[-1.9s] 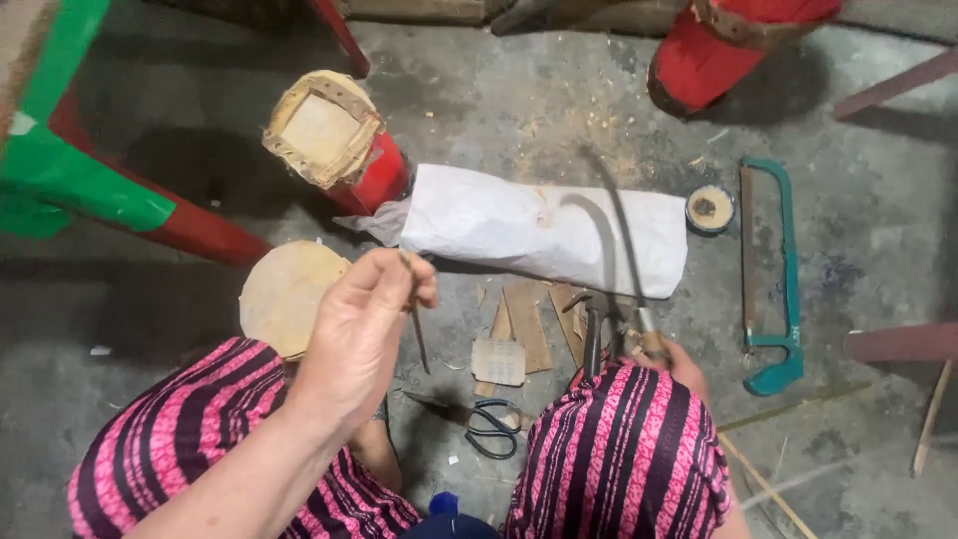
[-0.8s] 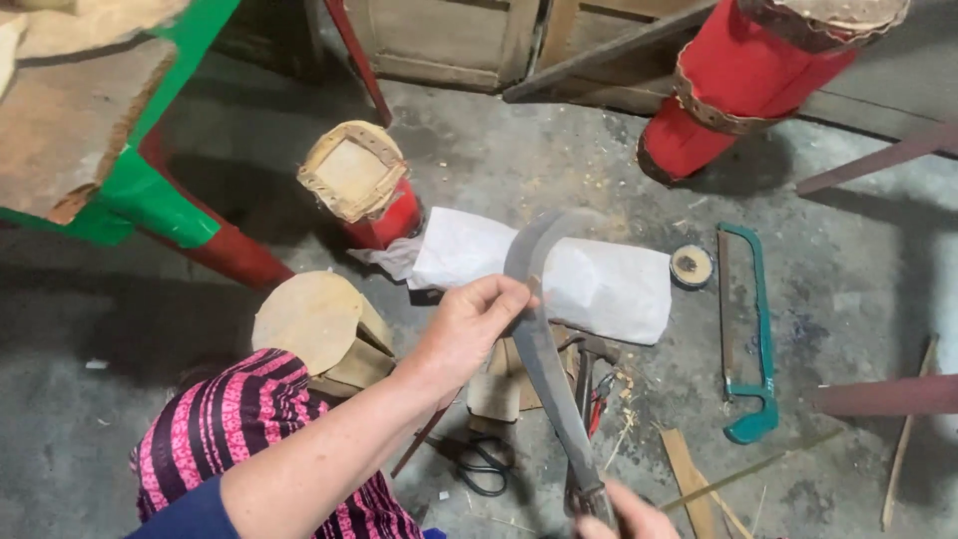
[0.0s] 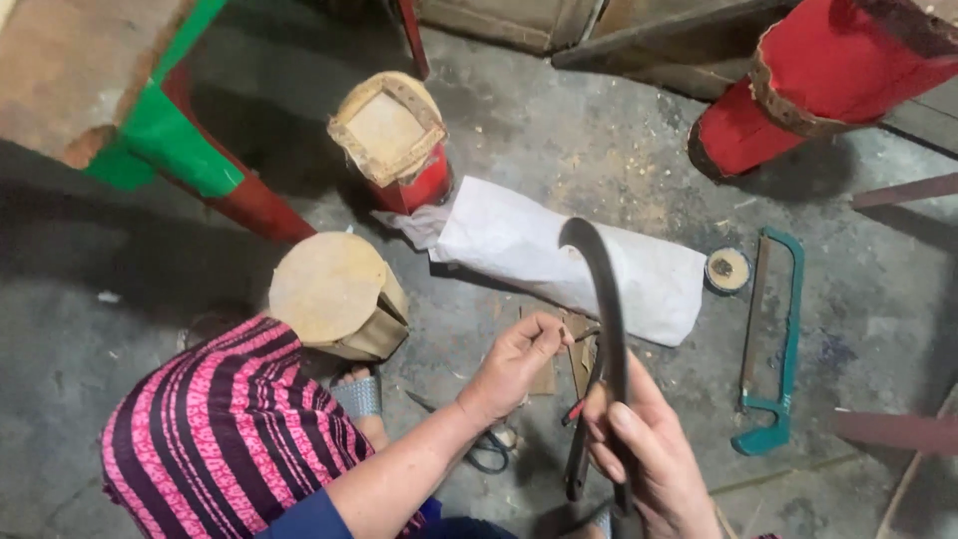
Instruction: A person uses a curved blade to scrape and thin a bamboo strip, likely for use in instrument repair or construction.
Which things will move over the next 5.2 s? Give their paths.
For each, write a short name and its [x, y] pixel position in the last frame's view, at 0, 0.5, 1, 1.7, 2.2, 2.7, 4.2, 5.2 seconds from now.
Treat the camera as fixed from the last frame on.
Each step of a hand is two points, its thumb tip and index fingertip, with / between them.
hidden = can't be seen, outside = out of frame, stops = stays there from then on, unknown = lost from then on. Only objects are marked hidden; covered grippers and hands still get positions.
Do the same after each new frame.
curved billhook knife: [615, 374] [590, 379] [592, 379] [589, 383] [598, 378] [597, 381] [601, 389] [614, 382]
thin bamboo strip: [561, 335] [539, 355] [541, 356] [539, 357] [535, 354] [538, 357] [542, 358] [559, 357]
left hand: [557, 330]/[566, 342] [561, 348]/[566, 362] [562, 346]/[569, 358] [563, 353]/[568, 362] [562, 350]/[570, 360] [565, 353]/[567, 366] [568, 358]/[572, 368] [569, 355]/[576, 356]
right hand: [613, 408]/[596, 340] [583, 425]/[568, 393] [579, 426]/[568, 381] [568, 423]/[564, 385] [580, 421]/[581, 423] [576, 425]/[580, 424] [571, 428]/[570, 405] [581, 422]/[585, 391]

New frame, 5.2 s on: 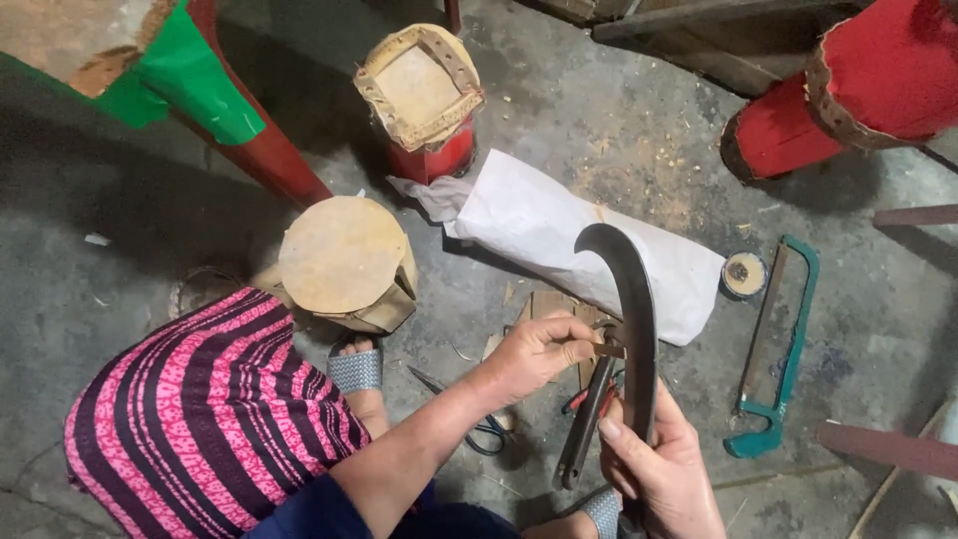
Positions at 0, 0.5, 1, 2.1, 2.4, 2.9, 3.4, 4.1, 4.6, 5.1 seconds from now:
curved billhook knife: [641, 377] [649, 379] [644, 380] [685, 382] [675, 394] [678, 399] [670, 397] [651, 399] [603, 398] [616, 394]
thin bamboo strip: [581, 344] [579, 344] [567, 334] [565, 327] [579, 361] [582, 373] [582, 362] [575, 367] [612, 376] [641, 389]
left hand: [593, 343]/[599, 345] [598, 352]/[603, 351] [589, 342]/[597, 341] [586, 340]/[590, 345] [595, 363]/[598, 389] [597, 375]/[596, 403] [598, 367]/[595, 392] [606, 369]/[614, 379] [647, 377]/[623, 392] [639, 405]/[611, 388]
right hand: [602, 414]/[607, 383] [617, 423]/[613, 416] [600, 418]/[611, 409] [645, 410]/[650, 410] [640, 437]/[634, 431] [635, 437]/[642, 465] [632, 418]/[636, 426] [620, 425]/[612, 406] [579, 428]/[620, 352] [596, 431]/[626, 356]

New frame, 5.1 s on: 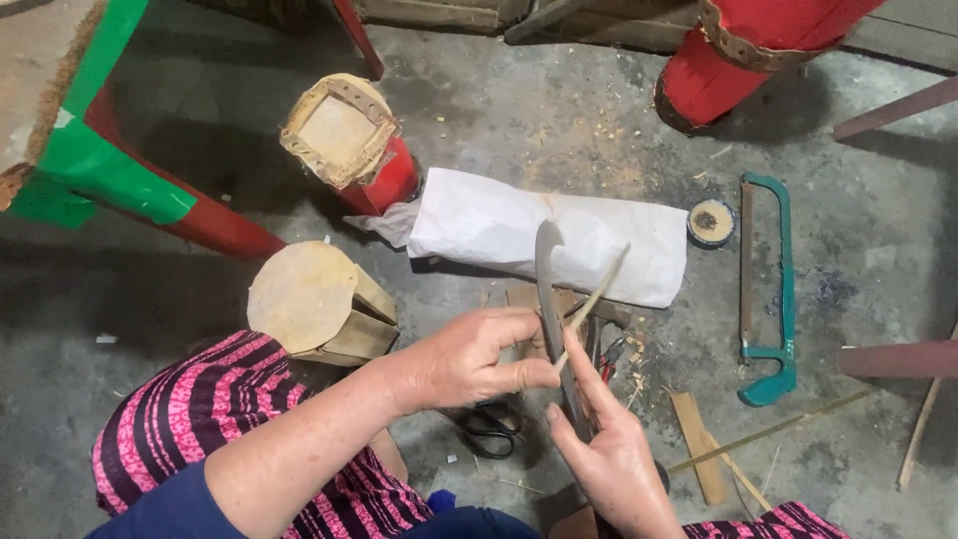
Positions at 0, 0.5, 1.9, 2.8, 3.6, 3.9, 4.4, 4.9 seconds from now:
curved billhook knife: [564, 371] [563, 370] [522, 389] [507, 385] [484, 372] [483, 375] [585, 333] [566, 343]
thin bamboo strip: [563, 359] [620, 297] [644, 292] [615, 276] [582, 264] [588, 268] [635, 287] [631, 328]
left hand: [556, 374]/[542, 365] [532, 356]/[524, 366] [511, 358]/[485, 385] [475, 351]/[470, 386] [454, 341]/[437, 376] [458, 340]/[434, 377] [440, 358]/[431, 387] [496, 369]/[514, 313]
right hand: [552, 410]/[567, 333] [548, 409]/[603, 326] [518, 433]/[525, 416] [504, 431]/[504, 376] [502, 414]/[485, 381] [499, 415]/[483, 387] [588, 352]/[563, 300] [568, 365]/[535, 346]

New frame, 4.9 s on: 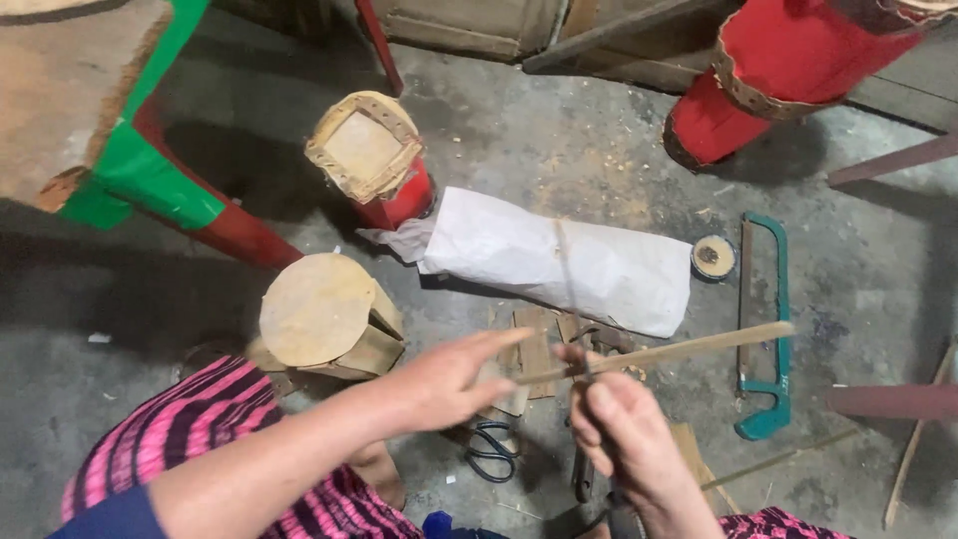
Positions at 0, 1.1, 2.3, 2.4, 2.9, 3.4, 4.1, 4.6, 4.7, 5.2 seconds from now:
curved billhook knife: [587, 367] [616, 379] [601, 392] [598, 394] [597, 390] [596, 395] [593, 392] [604, 387] stops
thin bamboo strip: [651, 355] [599, 364] [554, 360] [553, 358] [557, 361] [559, 364] [551, 359] [559, 357] [558, 357] [547, 356]
left hand: [515, 388]/[532, 334] [597, 381]/[633, 346] [542, 363]/[562, 352] [545, 366]/[562, 354] [551, 364]/[563, 350] [554, 366]/[565, 350] [553, 366]/[565, 349] [553, 367]/[572, 347] [553, 367]/[573, 349] [545, 364]/[563, 341]
right hand: [591, 389]/[553, 368] [618, 444]/[612, 354] [580, 432]/[586, 424] [576, 434]/[575, 420] [575, 434]/[574, 409] [570, 434]/[575, 413] [566, 432]/[581, 423] [574, 423]/[577, 395] [574, 426]/[578, 400] [576, 426]/[579, 404]

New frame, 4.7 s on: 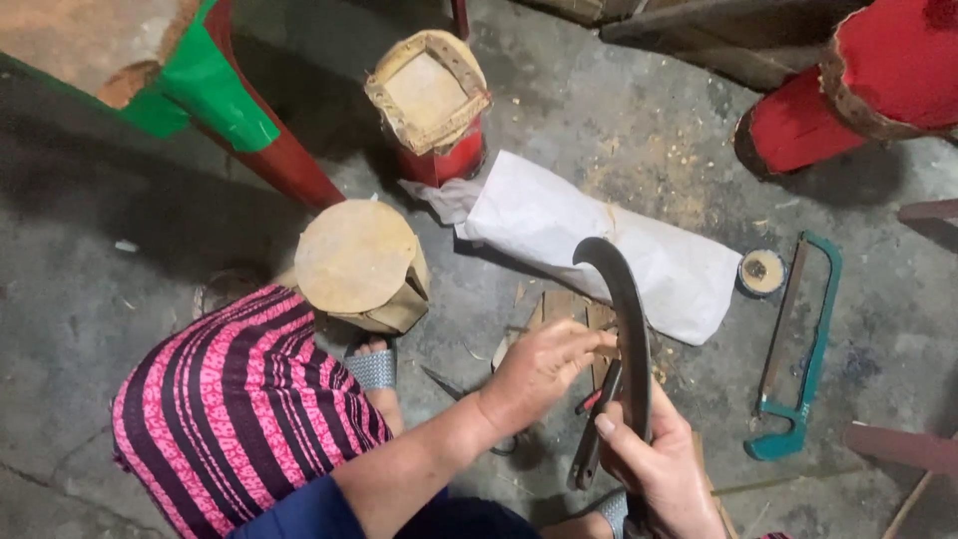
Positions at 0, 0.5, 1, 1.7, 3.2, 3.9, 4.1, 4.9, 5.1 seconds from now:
curved billhook knife: [636, 389] [639, 391] [657, 389] [640, 386] [701, 401] [654, 402] [616, 396] [616, 405] [616, 406]
thin bamboo strip: [596, 347] [581, 343] [585, 340] [581, 329] [592, 361] [583, 363] [577, 364] [586, 375] [586, 378]
left hand: [588, 356]/[614, 342] [577, 350]/[601, 332] [577, 344]/[601, 328] [579, 340]/[589, 315] [602, 354]/[595, 384] [617, 369]/[596, 352] [629, 365]/[581, 378] [602, 354]/[566, 378] [599, 357]/[567, 381]
right hand: [602, 420]/[608, 394] [603, 420]/[608, 398] [610, 433]/[621, 397] [607, 400]/[622, 340] [662, 423]/[662, 378] [630, 404]/[639, 368] [596, 402]/[615, 351] [593, 407]/[602, 351] [593, 409]/[605, 351]

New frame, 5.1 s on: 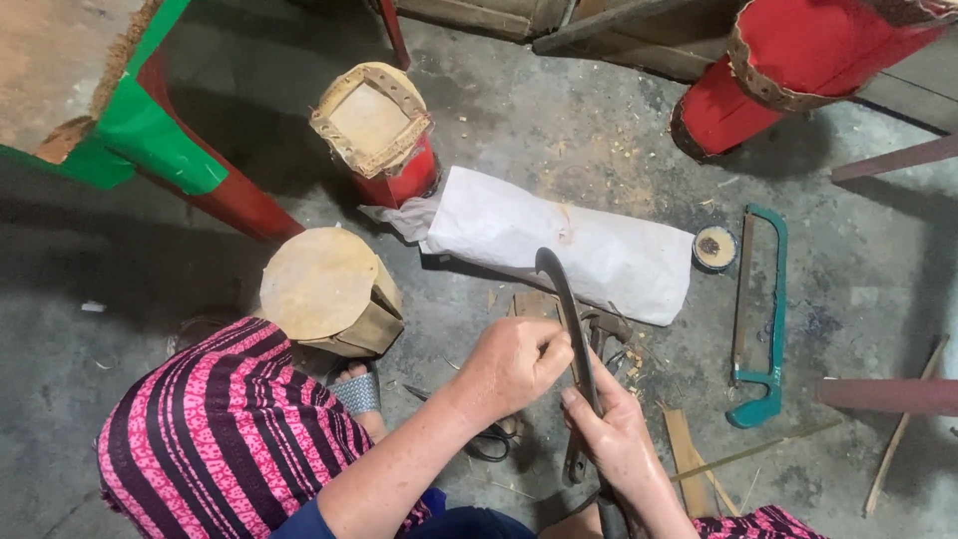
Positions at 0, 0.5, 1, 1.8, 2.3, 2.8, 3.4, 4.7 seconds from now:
curved billhook knife: [587, 385] [590, 385] [598, 382] [639, 377] [686, 380] [679, 377] [656, 382] [577, 387]
thin bamboo strip: [551, 359] [553, 356] [558, 350] [580, 344] [604, 349] [585, 349] [589, 353] [546, 349]
left hand: [560, 338]/[534, 366] [556, 340]/[526, 365] [554, 343]/[524, 367] [557, 323]/[552, 329] [555, 344]/[551, 371] [557, 342]/[550, 370] [561, 347]/[558, 367] [549, 325]/[532, 363]
right hand: [565, 390]/[571, 336] [569, 392]/[575, 340] [578, 391]/[586, 341] [610, 397]/[608, 359] [661, 409]/[634, 335] [645, 405]/[646, 334] [622, 400]/[630, 427] [560, 381]/[552, 332]

